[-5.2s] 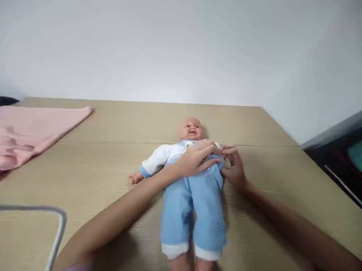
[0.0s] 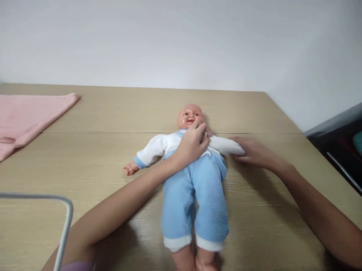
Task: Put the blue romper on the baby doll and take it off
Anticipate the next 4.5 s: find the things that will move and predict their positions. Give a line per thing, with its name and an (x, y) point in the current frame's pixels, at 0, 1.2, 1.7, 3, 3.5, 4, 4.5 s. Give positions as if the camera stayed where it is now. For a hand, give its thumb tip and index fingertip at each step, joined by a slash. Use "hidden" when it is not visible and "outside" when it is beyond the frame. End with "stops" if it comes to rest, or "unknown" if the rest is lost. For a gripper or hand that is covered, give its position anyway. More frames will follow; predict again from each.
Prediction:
left hand: (205, 137)/(210, 137) (176, 141)/(177, 143) (171, 155)/(171, 155) (163, 148)/(168, 145) (221, 149)/(223, 141) (227, 151)/(228, 140) (223, 145)/(226, 136)
right hand: (233, 156)/(224, 144) (218, 157)/(218, 156) (222, 157)/(221, 159) (225, 157)/(225, 154) (241, 158)/(241, 143) (241, 161)/(251, 140) (245, 149)/(243, 144)

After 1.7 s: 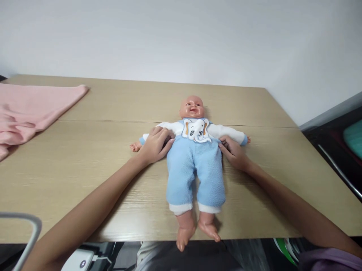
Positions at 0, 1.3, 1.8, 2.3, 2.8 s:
left hand: (173, 140)/(173, 141) (167, 134)/(170, 133) (217, 134)/(219, 127) (224, 139)/(225, 129) (220, 133)/(223, 124)
right hand: (219, 144)/(218, 146) (222, 145)/(222, 142) (237, 147)/(238, 133) (235, 146)/(245, 128) (240, 136)/(239, 133)

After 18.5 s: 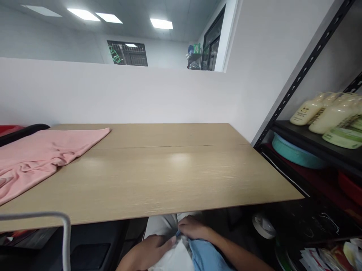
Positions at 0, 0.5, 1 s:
left hand: (175, 238)/(168, 257) (183, 251)/(182, 252) (177, 247)/(175, 251)
right hand: (177, 232)/(181, 235) (177, 234)/(181, 233) (200, 228)/(201, 229)

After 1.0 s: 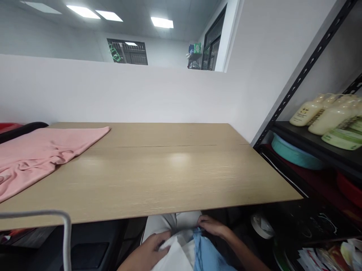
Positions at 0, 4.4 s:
blue romper: (208, 254) (278, 217)
right hand: (199, 227)/(200, 228) (255, 219)/(256, 219)

